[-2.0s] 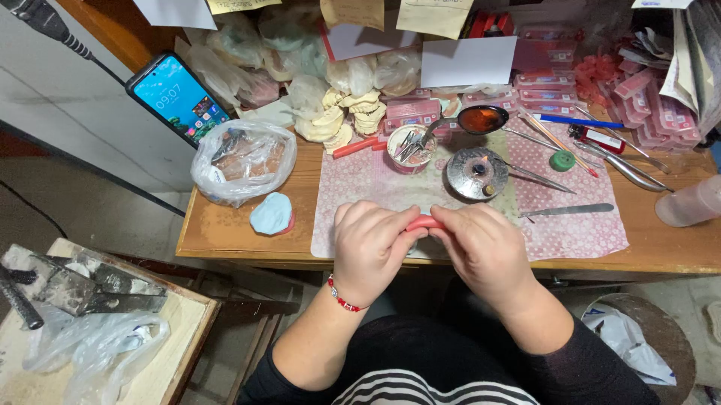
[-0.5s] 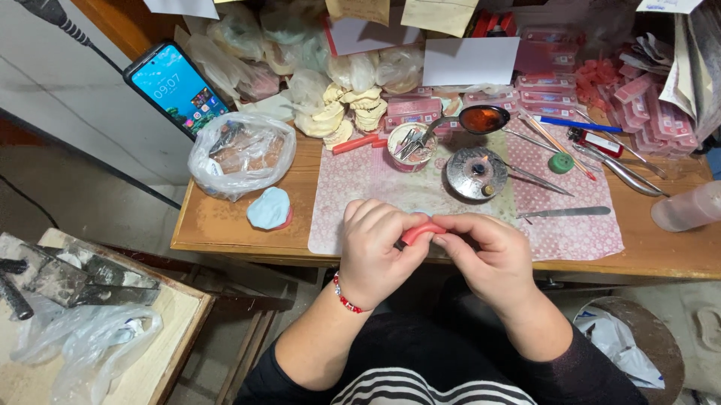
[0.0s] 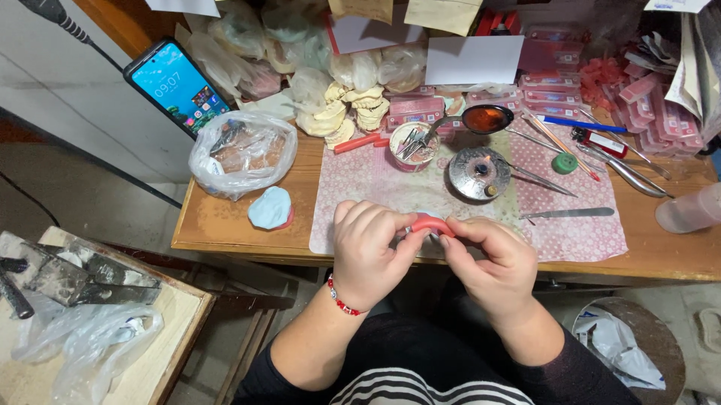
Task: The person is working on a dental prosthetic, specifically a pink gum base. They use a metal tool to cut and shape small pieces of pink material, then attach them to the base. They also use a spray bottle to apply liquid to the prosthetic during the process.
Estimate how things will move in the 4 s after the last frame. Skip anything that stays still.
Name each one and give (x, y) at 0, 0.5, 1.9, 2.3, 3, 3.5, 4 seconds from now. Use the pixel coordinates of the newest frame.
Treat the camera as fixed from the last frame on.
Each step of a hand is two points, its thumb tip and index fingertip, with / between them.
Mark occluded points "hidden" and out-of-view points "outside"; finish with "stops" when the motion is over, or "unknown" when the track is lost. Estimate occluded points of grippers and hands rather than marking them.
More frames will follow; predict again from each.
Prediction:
curved red wax strip: (431, 224) (443, 224) (467, 184) (493, 163) (433, 218) stops
left hand: (421, 226)/(413, 222) (428, 227)/(432, 214) (415, 224)/(402, 222) (382, 216)/(367, 218) (421, 230)/(425, 215) (415, 219)/(420, 217) (428, 237)/(425, 202)
right hand: (443, 235)/(450, 227) (440, 239)/(449, 216) (480, 197)/(490, 187) (504, 176)/(512, 171) (440, 225)/(442, 219) (442, 237)/(441, 214) (440, 225)/(441, 216)

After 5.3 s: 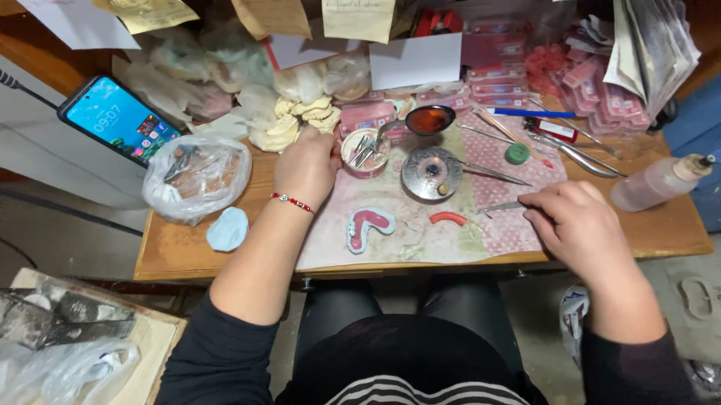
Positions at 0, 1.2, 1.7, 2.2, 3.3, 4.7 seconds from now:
flat metal scalpel: (504, 206) (517, 216) (506, 210) (518, 213) (586, 225) (600, 223)
long red wax stick: (315, 152) (315, 152) (315, 152) (321, 155) (520, 207) (315, 155)
short red wax stub: hidden (327, 213) hidden hidden (315, 198) (315, 198)
left hand: (337, 159)/(332, 155) (340, 219)/(328, 205) (297, 178)/(306, 168) (309, 166)/(304, 157) (512, 216)/(504, 211) (310, 153)/(309, 156)
right hand: (527, 212)/(524, 199) (525, 224)/(526, 204) (518, 215)/(518, 199) (520, 218)/(520, 203) (554, 245)/(537, 224) (578, 229)/(579, 228)

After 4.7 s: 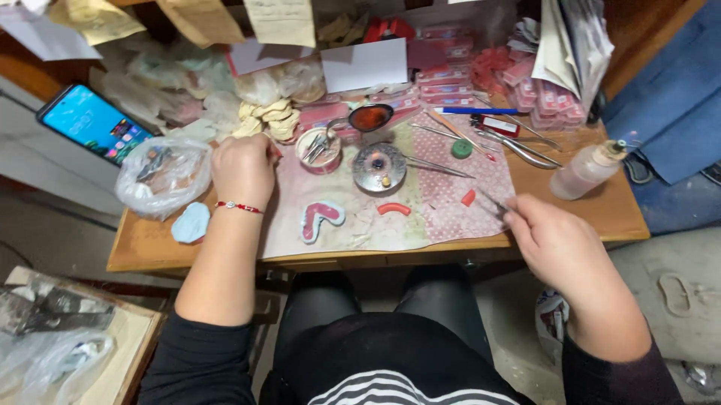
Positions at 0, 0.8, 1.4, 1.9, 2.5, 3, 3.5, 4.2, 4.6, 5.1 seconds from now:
flat metal scalpel: (493, 204) (513, 217) (483, 207) (480, 208) (479, 208) (477, 208) (486, 211) (517, 210) (536, 209) (536, 209)
small red wax piece: (467, 198) (482, 200) (476, 202) (475, 203) (475, 203) (475, 202) (463, 201) (442, 199) (429, 213) (397, 238)
left hand: (269, 154)/(269, 156) (480, 209)/(479, 201) (476, 208)/(475, 202) (476, 208)/(474, 202) (479, 208)/(472, 205) (478, 208)/(474, 204) (479, 209)/(478, 202) (448, 211)/(451, 193) (434, 222)/(427, 193) (404, 245)/(403, 235)
right hand: (509, 218)/(514, 218) (531, 225)/(526, 214) (521, 217)/(506, 210) (516, 220)/(503, 219) (511, 218)/(503, 216) (507, 219)/(501, 220) (500, 214)/(488, 204) (460, 208)/(454, 199) (470, 194)/(462, 188) (395, 249)/(390, 240)

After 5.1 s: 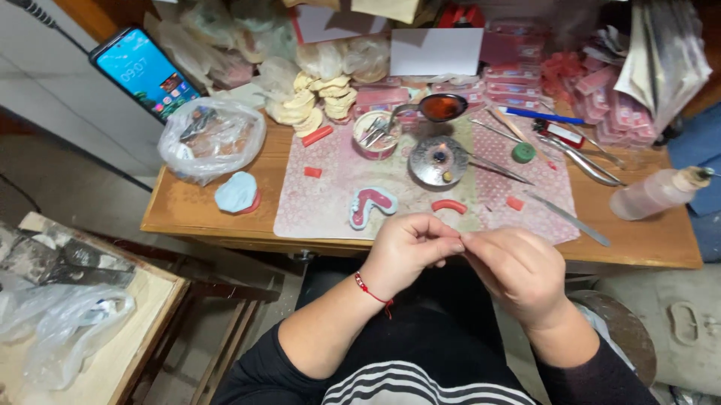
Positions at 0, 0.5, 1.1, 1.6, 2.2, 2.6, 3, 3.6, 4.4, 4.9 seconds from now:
curved red wax strip: (449, 205) hidden hidden hidden hidden hidden hidden (442, 204) (440, 147) (442, 159)
small red wax piece: (463, 237) (429, 200) (401, 181) (373, 196) (369, 196) (370, 198) stops
dental model with pink gum base: (371, 205) (371, 205) (369, 202) (359, 210) (355, 210) (356, 210) (355, 210) (364, 205) stops
left hand: (461, 244)/(459, 235) (406, 251)/(405, 224) (355, 232)/(360, 191) (358, 237)/(360, 192) (356, 236)/(360, 193) (358, 237)/(362, 193) (358, 237)/(361, 193) (355, 237)/(363, 186) stops
right hand: (462, 249)/(460, 239) (440, 205)/(442, 192) (406, 197)/(405, 181) (384, 208)/(385, 196) (382, 203)/(385, 198) (383, 203)/(388, 201) (385, 205)/(386, 201) (454, 217)/(457, 195) (445, 166)/(458, 153) (450, 173)/(460, 167)

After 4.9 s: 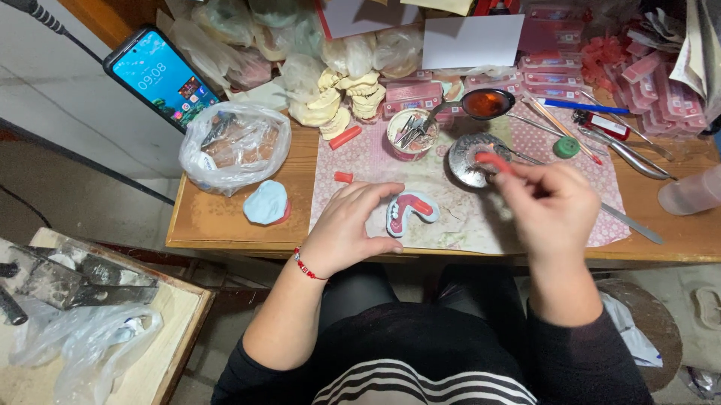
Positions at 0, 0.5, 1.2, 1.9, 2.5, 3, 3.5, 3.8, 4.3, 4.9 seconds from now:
curved red wax strip: (493, 160) (421, 199) (424, 204) (417, 201) (414, 201) (415, 199) (415, 199) (417, 198) (416, 189) (386, 182)
left hand: (401, 251)/(400, 190) (410, 218)/(412, 195) (406, 203)/(408, 202) (407, 202)/(410, 188) (405, 204)/(402, 196) (406, 204)/(396, 201) (408, 206)/(398, 204) (412, 207)/(402, 197) (410, 202)/(409, 183) (378, 185)/(385, 176)
right hand: (500, 174)/(511, 167) (424, 206)/(433, 202) (427, 216)/(433, 209) (423, 213)/(434, 211) (423, 213)/(433, 209) (420, 210)/(432, 210) (417, 208)/(431, 208) (419, 219)/(430, 202) (479, 216)/(477, 208) (558, 206)/(556, 195)

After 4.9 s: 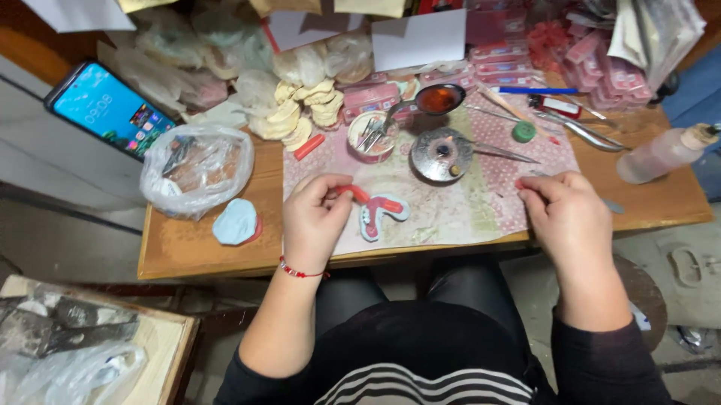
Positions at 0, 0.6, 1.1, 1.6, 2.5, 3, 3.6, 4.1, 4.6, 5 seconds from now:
small red wax piece: (522, 183) (390, 204) hidden hidden (382, 205) (383, 201) (386, 199) (384, 204) (395, 213) (401, 213)
dental model with pink gum base: (382, 213) (382, 213) (381, 223) (384, 223) (377, 226) (375, 227) (372, 227) (372, 237) hidden hidden
left hand: (346, 194)/(351, 184) (343, 201)/(341, 199) (390, 239)/(387, 200) (389, 238)/(388, 204) (392, 239)/(385, 212) (391, 238)/(385, 210) (390, 242)/(371, 214) (384, 211)/(367, 185) (404, 224)/(379, 194) (402, 215)/(373, 193)
right hand: (524, 192)/(521, 181) (398, 199)/(399, 203) (398, 202)/(402, 203) (401, 204)/(400, 203) (393, 207)/(403, 209) (394, 209)/(396, 201) (390, 207)/(392, 197) (392, 207)/(389, 196) (403, 212)/(396, 207) (403, 224)/(401, 214)

